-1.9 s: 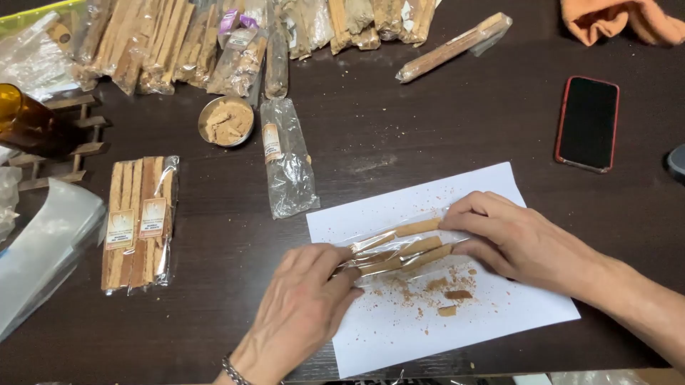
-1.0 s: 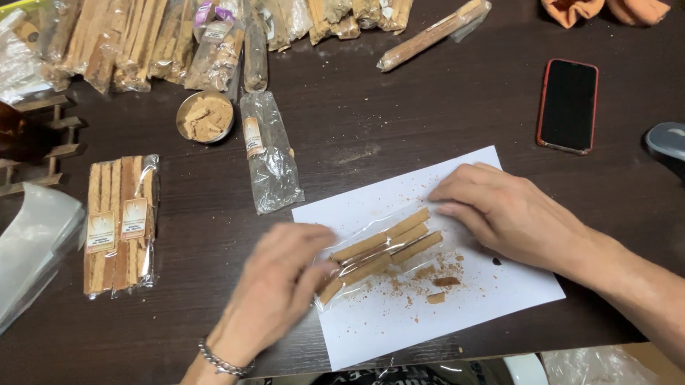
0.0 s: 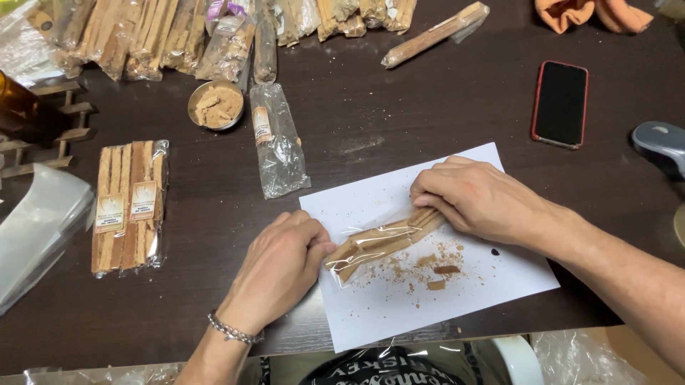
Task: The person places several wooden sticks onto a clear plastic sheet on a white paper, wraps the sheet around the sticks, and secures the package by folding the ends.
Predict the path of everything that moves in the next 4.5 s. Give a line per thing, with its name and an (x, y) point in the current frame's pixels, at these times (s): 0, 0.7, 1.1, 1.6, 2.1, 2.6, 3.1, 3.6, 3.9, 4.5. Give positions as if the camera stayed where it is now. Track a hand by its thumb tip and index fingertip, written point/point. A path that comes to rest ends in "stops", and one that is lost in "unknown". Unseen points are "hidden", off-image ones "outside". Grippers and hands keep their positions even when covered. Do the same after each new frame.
wooden sticks in clear plastic wrap: (383, 242) (374, 236) (372, 245) (374, 239) (378, 237) (394, 235) (365, 244) (386, 243) (373, 257) (372, 263)
left hand: (327, 241)/(326, 258) (304, 232)/(310, 244) (307, 251)/(315, 228) (365, 270)/(368, 261) (351, 235)/(363, 247) (361, 247)/(377, 260) (317, 220)/(330, 225) (382, 234)/(389, 238) (373, 211)/(379, 226) (321, 270)/(313, 284)
right hand: (417, 198)/(429, 206) (428, 198)/(426, 197) (412, 208)/(408, 207) (442, 219)/(435, 214) (452, 221)/(432, 228) (447, 230)/(439, 236) (447, 231)/(442, 238) (435, 234)/(432, 220) (439, 215)/(440, 211) (406, 218)/(424, 229)

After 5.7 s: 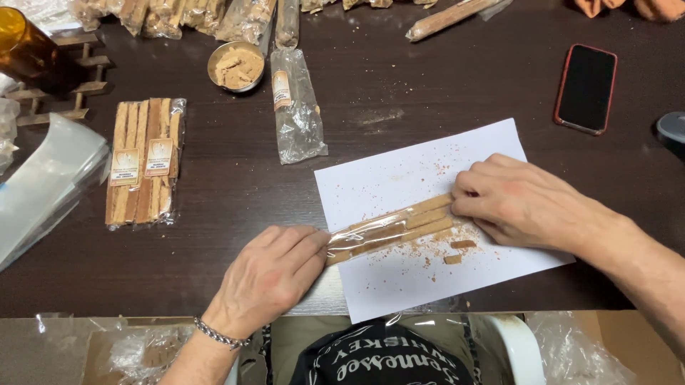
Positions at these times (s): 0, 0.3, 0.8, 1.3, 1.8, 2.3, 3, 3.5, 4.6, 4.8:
wooden sticks in clear plastic wrap: (390, 229) (361, 241) (353, 243) (353, 241) (354, 240) (352, 240) (355, 239) (354, 240) (358, 242) (360, 240)
left hand: (319, 249)/(317, 255) (323, 249)/(321, 254) (297, 275)/(297, 262) (373, 342)/(382, 347) (392, 327)/(402, 348) (464, 375)/outside (336, 245)/(328, 266) (338, 243)/(323, 269) (408, 327)/(349, 255) (409, 331)/(356, 257)
right hand: (458, 216)/(461, 214) (394, 256)/(365, 233) (411, 238)/(371, 246) (412, 225)/(371, 243) (414, 227)/(369, 239) (412, 225)/(369, 240) (401, 240)/(371, 243) (402, 241)/(370, 243) (410, 229)/(367, 245) (409, 235)/(372, 242)

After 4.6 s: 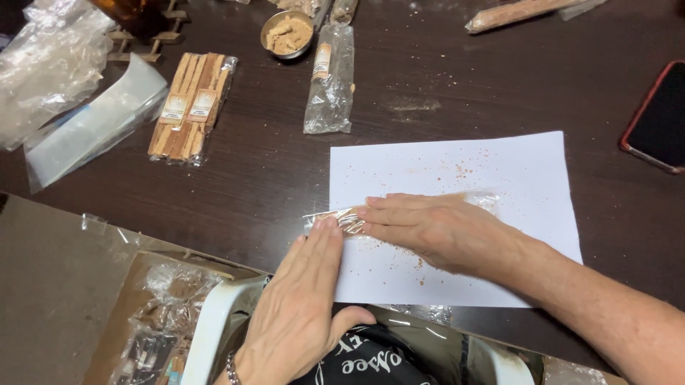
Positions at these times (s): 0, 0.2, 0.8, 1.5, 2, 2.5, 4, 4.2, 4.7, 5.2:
wooden sticks in clear plastic wrap: (351, 221) (354, 220) (392, 215) (387, 218) (386, 218) (436, 204) (369, 159) (361, 161) (358, 172) (356, 217)
white paper sheet: (452, 192) (452, 192) (452, 192) (452, 192) (452, 192) (452, 192) (452, 192) (452, 192) (452, 192) (426, 223)
left hand: (377, 317)/(337, 230) (377, 322)/(343, 233) (374, 304)/(339, 221) (456, 231)/(455, 251) (456, 231)/(462, 240) (471, 192)/(483, 145) (410, 79)/(398, 79) (395, 88)/(391, 77) (379, 89)/(382, 78) (369, 141)/(367, 147)
right hand: (411, 225)/(361, 227) (408, 229)/(367, 225) (498, 209)/(491, 220) (509, 217)/(493, 211) (472, 207)/(497, 209) (479, 183)/(478, 181) (388, 97)/(379, 93) (382, 91)/(373, 94) (372, 105)/(364, 103) (381, 140)/(375, 140)

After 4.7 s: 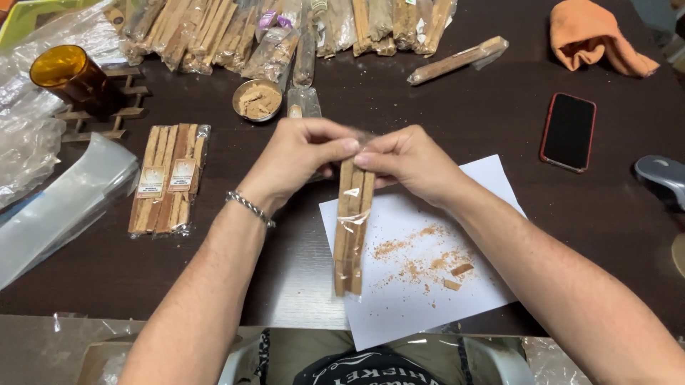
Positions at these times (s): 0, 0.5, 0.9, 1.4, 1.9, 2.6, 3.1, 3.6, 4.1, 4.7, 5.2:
wooden sticks in clear plastic wrap: (352, 219) (355, 259) (355, 266) (360, 270) (361, 275) (361, 270) (352, 236) (350, 232) (350, 232) (355, 237) (350, 233)
white paper sheet: (428, 253) (431, 261) (435, 270) (439, 272) (436, 262) (445, 259) (430, 234) stops
left hand: (361, 148)/(360, 137) (353, 189)/(353, 195) (356, 198)/(343, 207) (360, 216)/(354, 219) (362, 233)/(356, 230) (358, 240)/(359, 219) (359, 197)/(356, 189) (405, 307)/(391, 329) (414, 348)/(430, 370) (359, 196)/(359, 224) (351, 182)/(353, 200)
right hand: (354, 160)/(345, 158) (364, 187)/(358, 188) (364, 226)/(367, 188) (359, 232)/(364, 204) (360, 232)/(360, 212) (359, 279)/(354, 219) (348, 226)/(352, 176) (348, 225)/(349, 180) (345, 224)/(356, 191) (350, 227)/(356, 157) (352, 224)/(365, 144)

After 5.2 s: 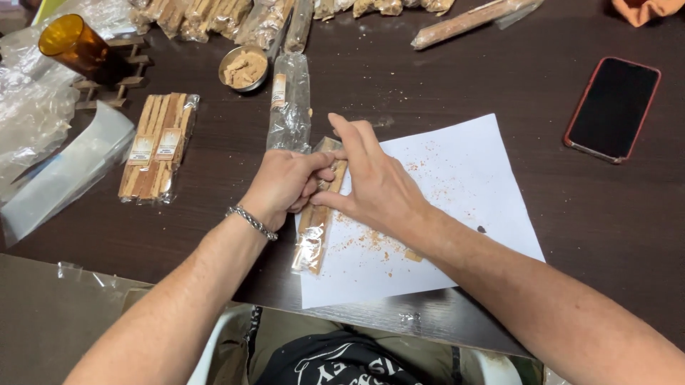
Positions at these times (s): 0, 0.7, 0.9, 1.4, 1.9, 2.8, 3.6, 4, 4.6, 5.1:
wooden sticks in clear plastic wrap: (318, 212) (317, 213) (316, 213) (317, 224) (321, 223) (306, 203) (288, 127) (222, 131) (218, 148) (202, 160)
left hand: (328, 158)/(330, 177) (329, 170)/(304, 204) (329, 173)/(300, 204) (333, 191)/(340, 151) (317, 203)/(337, 154) (302, 208)/(297, 171) (314, 197)/(336, 173) (225, 157)/(238, 86) (180, 176)/(120, 81) (183, 101)/(158, 120)
right hand: (316, 202)/(332, 115) (311, 205)/(329, 163) (310, 205)/(333, 169) (315, 204)/(339, 174) (315, 206)/(336, 174) (367, 115)/(361, 95) (258, 82)/(267, 69) (210, 122)/(210, 95) (221, 150)/(219, 104) (207, 193)/(202, 130)

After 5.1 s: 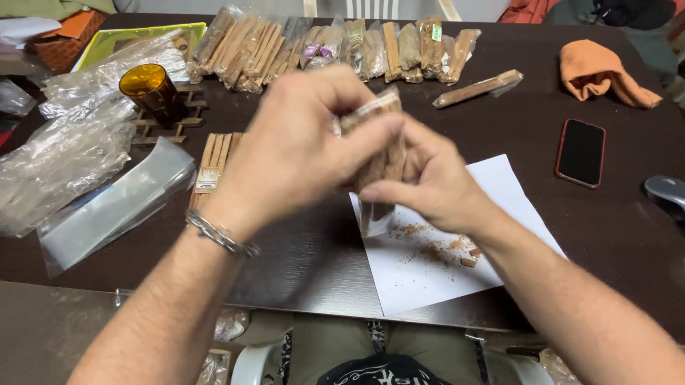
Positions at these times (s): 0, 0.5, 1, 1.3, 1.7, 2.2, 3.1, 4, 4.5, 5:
wooden sticks in clear plastic wrap: (380, 166) (265, 164) (282, 243) (286, 247) (289, 245) (286, 241) (284, 230) stops
white paper sheet: (452, 235) (452, 235) (475, 221) (486, 210) stops
empty clear plastic bag with label: (343, 145) (343, 145) (343, 145) (343, 145) (343, 145) (343, 145) (343, 145) (383, 142) (481, 157) (464, 147)
left hand: (397, 123)/(371, 136) (260, 113)/(256, 122) (283, 188)/(279, 196) (271, 180)/(263, 183) (277, 231)/(286, 193) (269, 226)/(272, 182) (432, 314)/(428, 282) (373, 166)/(370, 133) (478, 178)/(461, 157) (451, 167)/(452, 164)
right hand: (360, 195)/(361, 149) (437, 288)/(423, 274) (390, 336)/(383, 279) (403, 302)/(393, 257) (319, 321)/(288, 306) (316, 305)/(291, 295) (370, 320)/(343, 302) (475, 173)/(462, 155) (478, 163)/(475, 144) (474, 169)/(480, 151)

